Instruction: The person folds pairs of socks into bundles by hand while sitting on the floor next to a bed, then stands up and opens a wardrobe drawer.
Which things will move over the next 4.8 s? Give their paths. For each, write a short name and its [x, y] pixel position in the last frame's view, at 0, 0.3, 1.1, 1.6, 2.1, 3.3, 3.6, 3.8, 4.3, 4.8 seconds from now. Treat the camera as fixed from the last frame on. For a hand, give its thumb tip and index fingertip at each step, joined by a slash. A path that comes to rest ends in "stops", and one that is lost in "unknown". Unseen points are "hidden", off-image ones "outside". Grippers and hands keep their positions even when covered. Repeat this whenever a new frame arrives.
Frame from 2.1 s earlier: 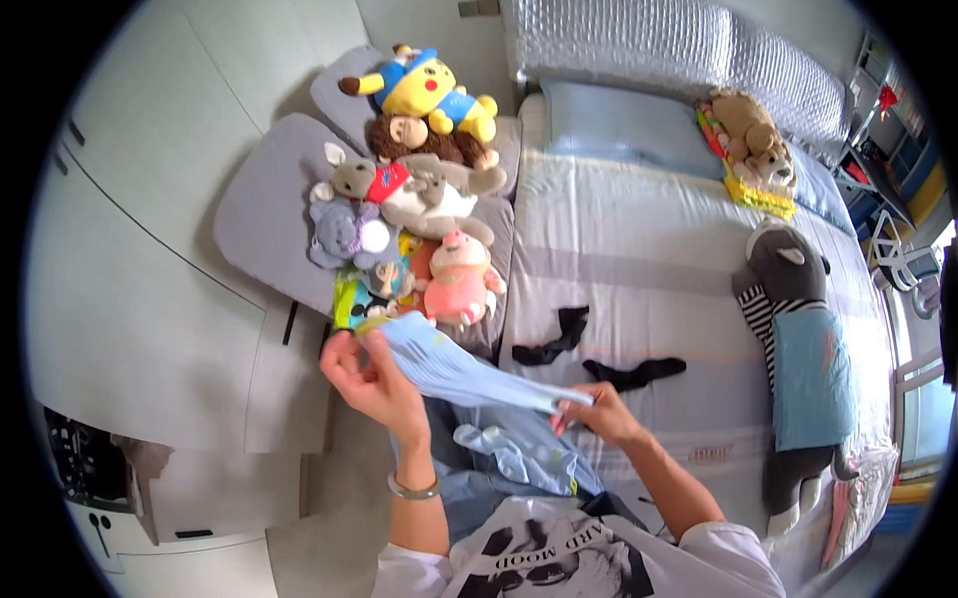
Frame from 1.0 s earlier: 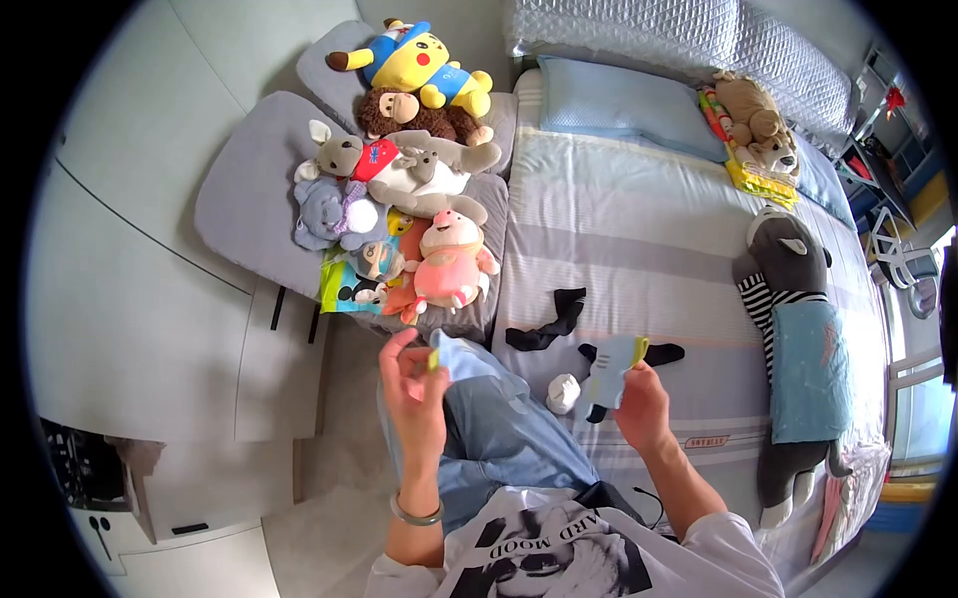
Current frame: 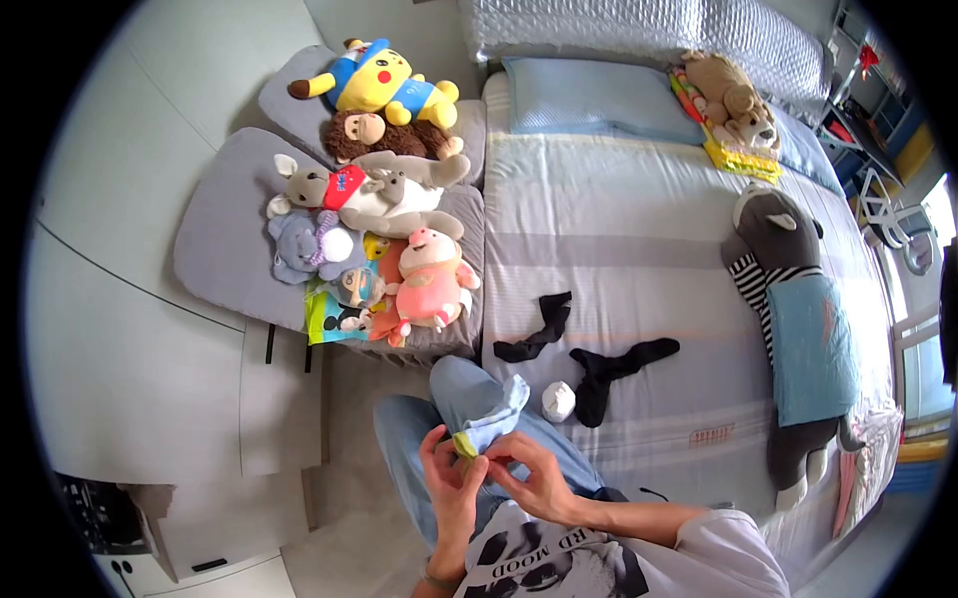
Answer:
light blue sock with yellow cuff: [488, 423] [487, 433] [497, 456] [489, 459] [517, 491] [528, 467] stops
light blue sock with yellow cuff: [497, 417] [498, 424] [504, 450] [492, 457] [519, 493] [530, 468] stops
black sock with white stripes: [543, 333] [543, 333] [543, 333] [543, 333] [543, 333] [543, 333] [516, 332] [483, 385] [470, 413] [491, 460]
left hand: [488, 459]/[456, 431] [468, 472]/[446, 450] [473, 464]/[452, 441] [467, 463]/[447, 439] [497, 495]/[483, 465] [516, 451]/[493, 415] [486, 424]/[447, 398] [461, 386]/[440, 368] [454, 400]/[408, 367] [466, 369]/[463, 360]
right hand: [492, 470]/[490, 458] [492, 469]/[491, 459] [510, 428]/[493, 427] [503, 428]/[497, 431] [489, 429]/[482, 432] [565, 356]/[575, 317] [535, 340]/[531, 333] [517, 395]/[510, 389] [490, 405]/[478, 394] [497, 412]/[481, 433]

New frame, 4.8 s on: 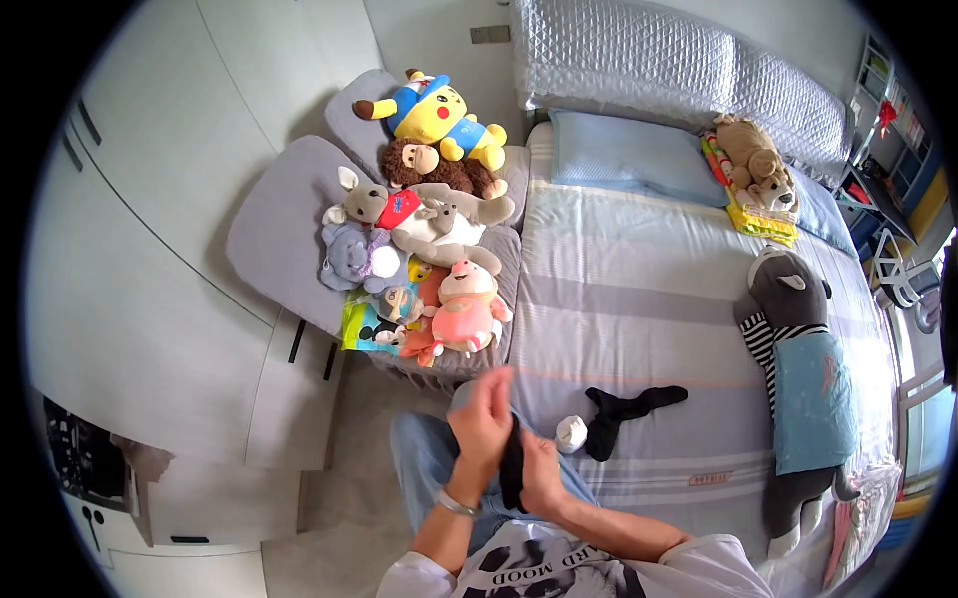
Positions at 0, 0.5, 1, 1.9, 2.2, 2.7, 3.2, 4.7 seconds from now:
black sock with white stripes: [512, 466] [509, 446] [504, 420] [515, 412] [517, 432] [529, 435] [577, 416] [524, 408]
left hand: [503, 381]/[501, 373] [477, 373]/[477, 357] [474, 397]/[465, 386] [480, 371]/[476, 371] [481, 362]/[482, 368] [498, 360]/[497, 360] [513, 400]/[523, 397] [451, 376]/[451, 363]
right hand: [521, 427]/[505, 444] [520, 419]/[505, 419] [514, 428]/[511, 426] [538, 409]/[542, 384] [541, 395]/[524, 403] [537, 403]/[522, 410] [611, 359]/[590, 366] [544, 396]/[538, 384]

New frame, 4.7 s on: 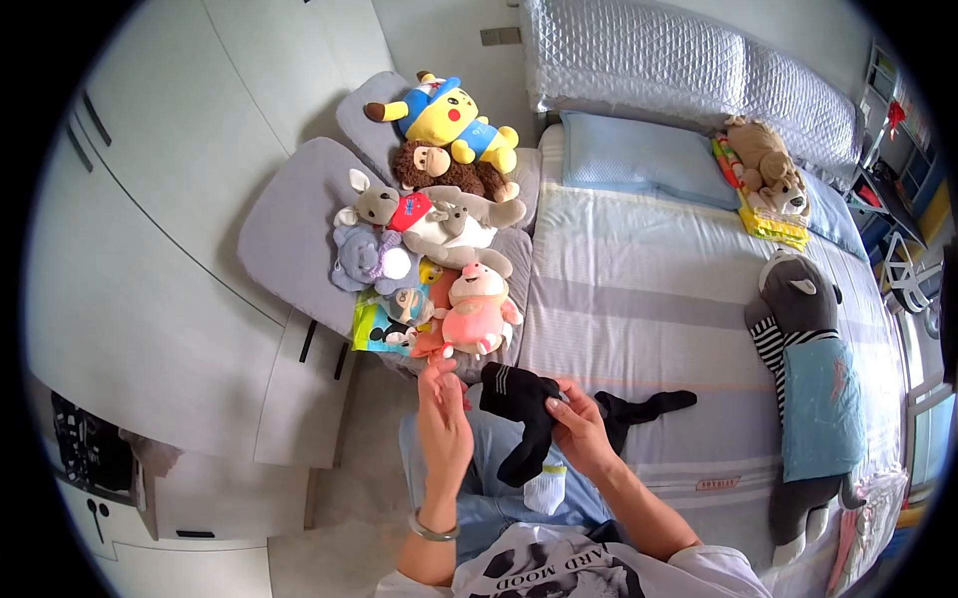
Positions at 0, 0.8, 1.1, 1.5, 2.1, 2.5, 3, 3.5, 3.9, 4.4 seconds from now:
black sock with white stripes: [531, 411] [512, 407] [516, 415] [487, 408] [469, 397] [489, 410] [484, 413] [485, 409] [519, 443] [516, 466]
left hand: [459, 378]/[459, 365] [448, 385]/[423, 363] [459, 384]/[445, 368] [442, 369]/[421, 350] [362, 356]/[340, 350] [369, 363]/[350, 357] [483, 395]/[462, 381] [408, 398]/[388, 397] [482, 395]/[481, 374] [515, 380]/[509, 370]
right hand: [551, 400]/[546, 387] [570, 392]/[562, 392] [560, 383]/[549, 389] [508, 445]/[502, 438] [584, 417]/[566, 410] [598, 407]/[588, 407] [528, 396]/[506, 381] [556, 384]/[537, 385] [522, 411]/[509, 414] [523, 430]/[511, 442]

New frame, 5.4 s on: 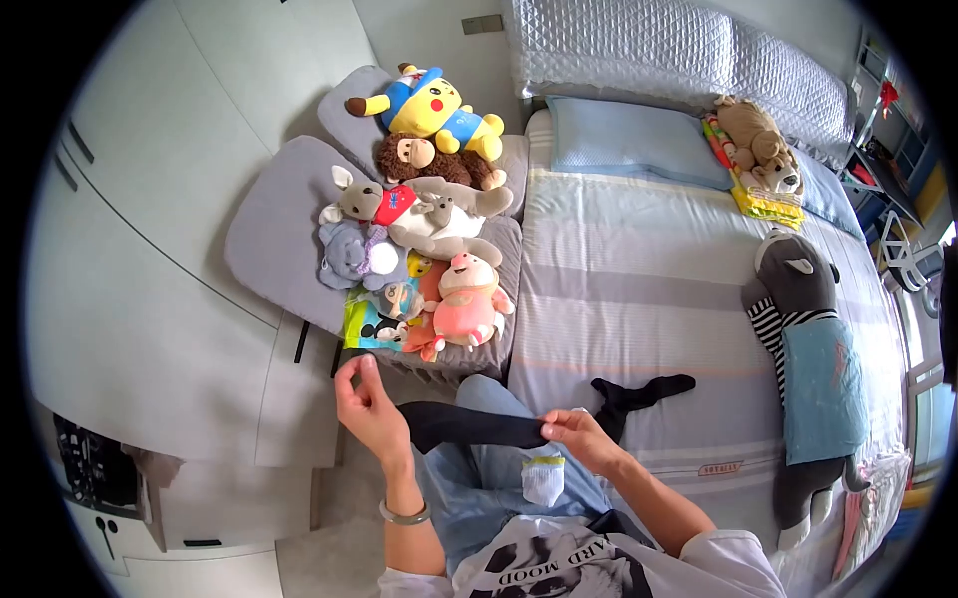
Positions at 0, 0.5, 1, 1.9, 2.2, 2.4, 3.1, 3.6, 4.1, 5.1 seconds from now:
black sock with white stripes: [469, 426] [536, 414] [473, 460] stops
black sock with white stripes: [647, 393] [647, 393] [647, 393] [515, 406] [513, 411] [512, 449] [474, 414] [473, 419] [507, 421] [503, 432]
left hand: [365, 359]/[365, 362] [436, 383]/[430, 387] [481, 399]/[478, 394] [509, 386]/[463, 345] [485, 385]/[456, 332] [508, 371]/[494, 342] [379, 337]/[380, 335] [332, 367]/[335, 366] [481, 388]/[472, 364] [560, 413]/[562, 396]
right hand: [542, 427]/[539, 432] [580, 388]/[576, 392] [630, 394]/[630, 379] [544, 393]/[536, 390] [543, 381]/[536, 377] [506, 408]/[512, 387] [549, 407]/[534, 397] [578, 380]/[575, 381] [503, 425]/[512, 386] [544, 388]/[533, 411]

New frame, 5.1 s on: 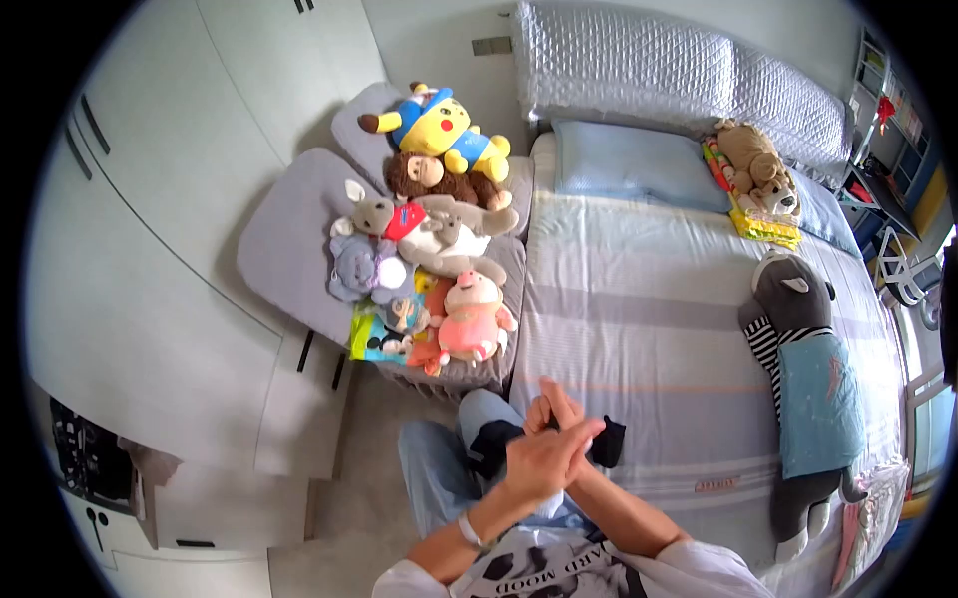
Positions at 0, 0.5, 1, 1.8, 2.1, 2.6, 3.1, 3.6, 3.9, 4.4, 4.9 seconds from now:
black sock with white stripes: [513, 435] [511, 440] [499, 425] [467, 434] [481, 422] [567, 438] [549, 477] [507, 429] [523, 418] [524, 412] [504, 421]
left hand: [563, 420]/[565, 405] [478, 356]/[474, 349] [458, 351]/[452, 348] [380, 340]/[385, 341] [355, 371]/[362, 371] [429, 395]/[425, 389] [564, 415]/[560, 396] [436, 375]/[436, 372] [431, 407]/[424, 400] [527, 419]/[485, 372] [497, 405]/[453, 353]
right hand: [548, 399]/[537, 420] [518, 388]/[502, 411] [533, 401]/[522, 418] [506, 449]/[504, 456] [569, 401]/[556, 403] [559, 394]/[534, 413] [553, 417]/[532, 430] [546, 439]/[541, 426] [586, 381]/[574, 382] [552, 390]/[542, 388] [521, 434]/[516, 426]

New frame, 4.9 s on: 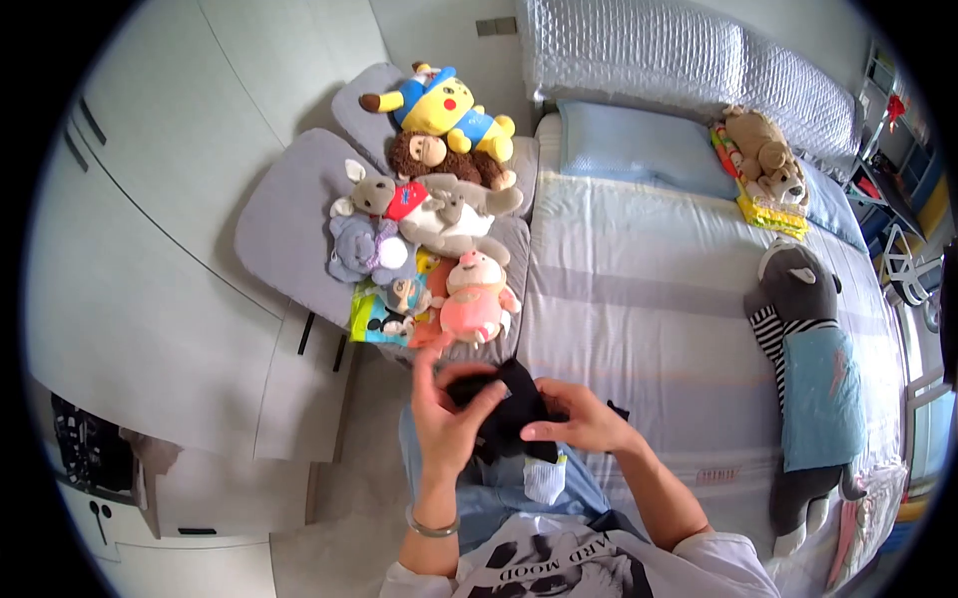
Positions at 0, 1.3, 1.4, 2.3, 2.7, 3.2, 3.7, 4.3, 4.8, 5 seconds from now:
black sock with white stripes: hidden [499, 418] [497, 416] [498, 402] [490, 413] [514, 409] [517, 413] [510, 414] [500, 397] [505, 403]
left hand: [499, 390]/[453, 335] [467, 460]/[469, 436] [465, 454]/[466, 430] [463, 418]/[454, 396] [483, 408]/[469, 378] [496, 410]/[484, 378] [499, 414]/[483, 385] [513, 424]/[489, 384] stops
right hand: [523, 420]/[518, 411] [594, 407]/[579, 393] [580, 411]/[564, 398] [502, 459]/[494, 448] [509, 417]/[499, 413] [523, 406]/[523, 392] [524, 408]/[524, 393] [524, 411]/[520, 397] [518, 420]/[525, 410] [529, 413]/[525, 415]

